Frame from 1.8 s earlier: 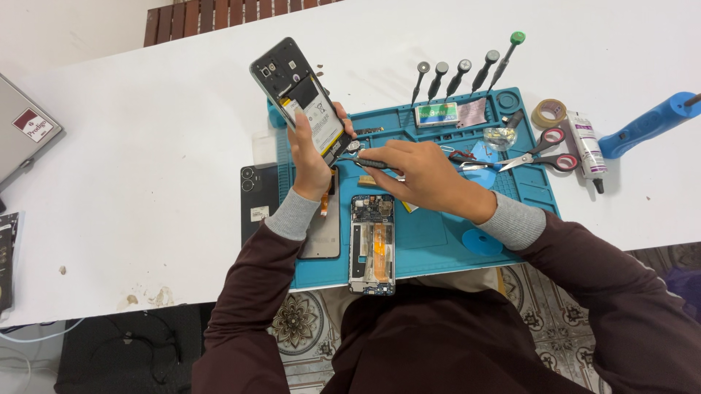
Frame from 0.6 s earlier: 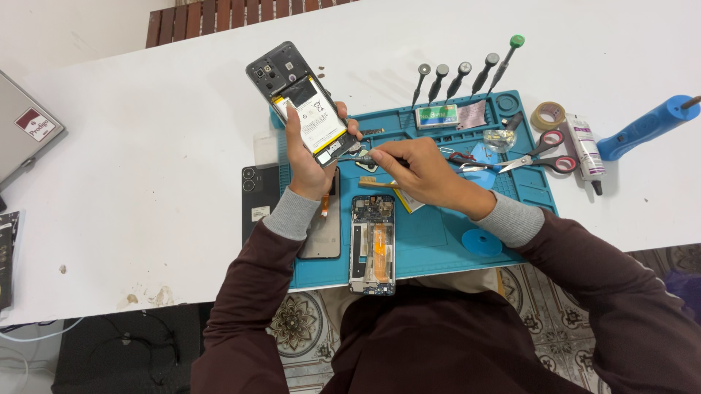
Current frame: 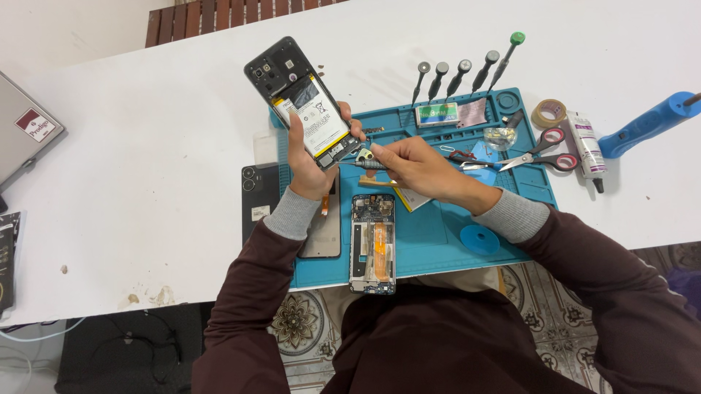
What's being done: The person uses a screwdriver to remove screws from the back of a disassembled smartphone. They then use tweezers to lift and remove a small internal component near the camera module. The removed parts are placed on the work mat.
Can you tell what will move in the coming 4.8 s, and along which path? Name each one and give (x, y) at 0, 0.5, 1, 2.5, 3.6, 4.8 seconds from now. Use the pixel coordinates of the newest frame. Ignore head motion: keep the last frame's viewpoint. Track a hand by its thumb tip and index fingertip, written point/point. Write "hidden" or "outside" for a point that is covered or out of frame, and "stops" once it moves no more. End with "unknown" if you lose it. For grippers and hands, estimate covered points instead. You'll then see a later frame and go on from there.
black smartphone with exposed battery: (302, 103) (301, 104) (304, 103) (301, 103) (326, 114) (322, 115)
dark precision screwdriver: (372, 164) (373, 164) (374, 157) (373, 158) (377, 171) (375, 178)
left hand: (288, 117)/(330, 101) (289, 118)/(331, 104) (292, 110)/(331, 101) (291, 112)/(331, 104) (302, 120)/(350, 120) (296, 123)/(351, 112)
right hand: (373, 147)/(379, 182) (374, 147)/(368, 179) (375, 144)/(389, 173) (374, 153)/(380, 169) (364, 178)/(387, 175) (364, 192)/(379, 183)

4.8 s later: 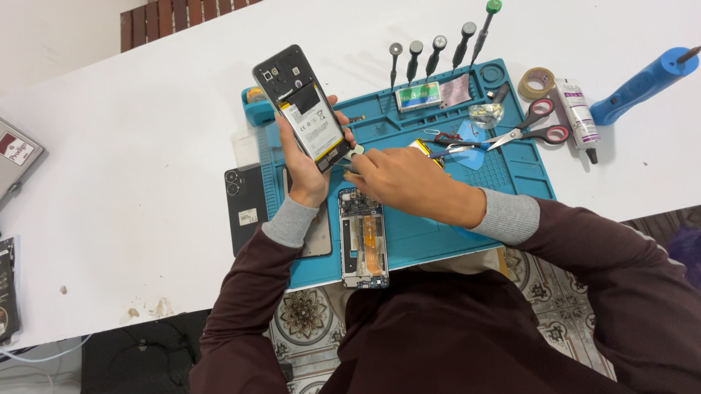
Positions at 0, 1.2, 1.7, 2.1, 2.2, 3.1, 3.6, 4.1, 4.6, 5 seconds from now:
dark precision screwdriver: (364, 167) (420, 99) (408, 118) (405, 119) (405, 119) (390, 132) (391, 133) (386, 139) (373, 155) (372, 157)
right hand: (354, 182)/(368, 172) (408, 113)/(417, 99) (397, 128)/(398, 116) (391, 133)/(396, 118) (391, 132)/(396, 117) (372, 146)/(380, 143) (372, 147)/(380, 143) (370, 152)/(383, 145) (363, 169)/(381, 157) (360, 167)/(363, 150)

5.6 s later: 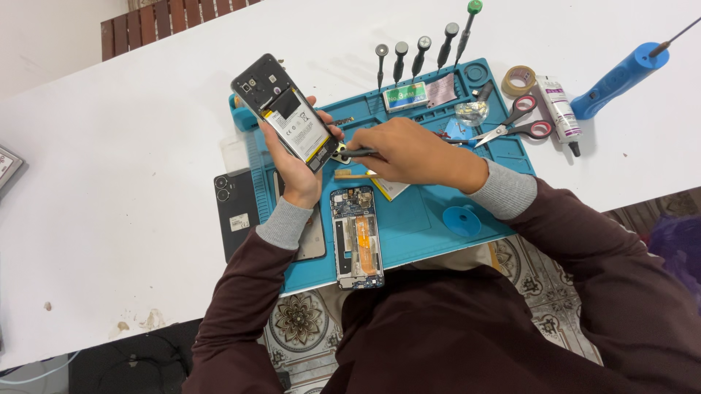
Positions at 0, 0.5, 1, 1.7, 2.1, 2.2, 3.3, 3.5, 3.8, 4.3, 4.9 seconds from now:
dark precision screwdriver: (363, 153) (361, 152) (367, 143) (400, 112) (397, 112) (397, 113) (387, 125) (385, 127) stops
right hand: (355, 166)/(351, 153) (353, 163)/(356, 148) (350, 157)/(363, 145) (396, 121)/(400, 108) (390, 125)/(399, 110) (390, 124)/(399, 110) (364, 140)/(377, 132) (363, 143)/(376, 136) stops

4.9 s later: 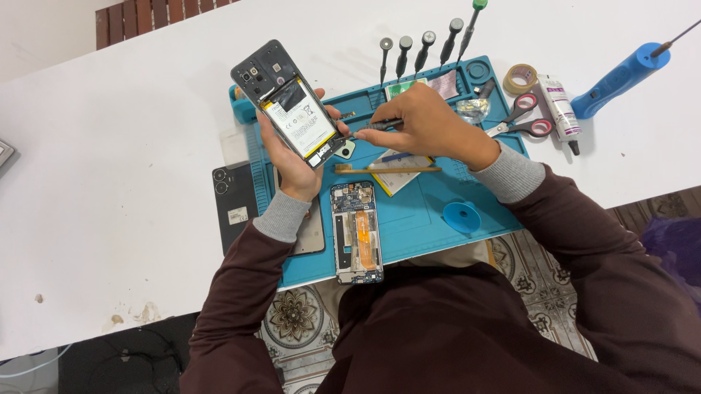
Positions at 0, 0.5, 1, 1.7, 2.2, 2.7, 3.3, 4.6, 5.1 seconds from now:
black smartphone with exposed battery: (288, 104) (289, 105) (292, 105) (292, 102) (288, 102) (299, 103) (298, 104) (323, 109) (332, 137)
dark precision screwdriver: (383, 125) (382, 127) (363, 144) (363, 145) (360, 144) (364, 144) (401, 102) (389, 81) (381, 101)
left hand: (257, 116)/(319, 91) (259, 116)/(320, 92) (265, 112)/(321, 96) (247, 115)/(323, 91) (243, 114)/(316, 90) (263, 113)/(328, 95) (268, 104)/(326, 92) (293, 111)/(344, 93) (280, 111)/(348, 101)
right hand: (362, 141)/(378, 133) (362, 143)/(378, 131) (355, 153)/(372, 143) (346, 156)/(372, 146) (355, 149)/(365, 139) (352, 152)/(372, 141) (382, 111)/(396, 100) (378, 90)/(384, 73) (369, 113)/(372, 94)

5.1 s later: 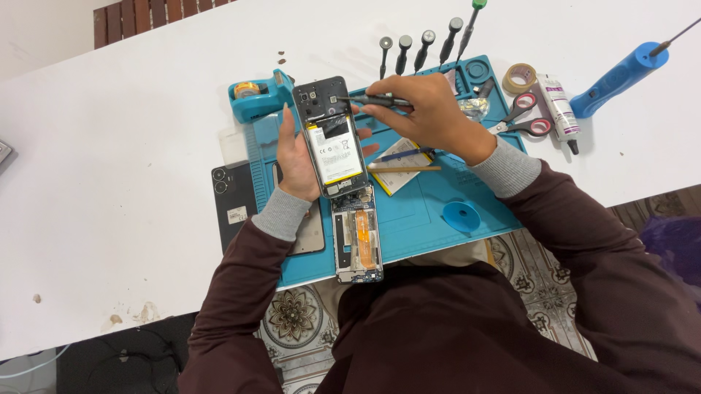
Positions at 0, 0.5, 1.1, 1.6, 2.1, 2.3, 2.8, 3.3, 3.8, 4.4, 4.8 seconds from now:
dark precision screwdriver: (380, 101) (371, 114) (371, 114) (372, 117) (368, 125) (369, 121) (369, 126) (367, 123) (369, 125) (387, 114) (398, 109)
left hand: (279, 110)/(347, 101) (270, 116)/(347, 106) (270, 115)/(344, 105) (291, 117)/(356, 112) (297, 113)/(350, 116) (299, 112)/(351, 116) (303, 112)/(353, 117) (308, 115)/(357, 119) (310, 117)/(355, 116) (320, 113)/(364, 123) (321, 111)/(359, 112)
right hand: (368, 113)/(371, 94) (364, 128)/(362, 108) (363, 129)/(359, 110) (362, 128)/(374, 114) (365, 135)/(373, 115) (361, 135)/(379, 119) (368, 132)/(376, 117) (361, 135)/(385, 123) (373, 134)/(377, 107) (374, 126)/(381, 109) (392, 117)/(399, 106)

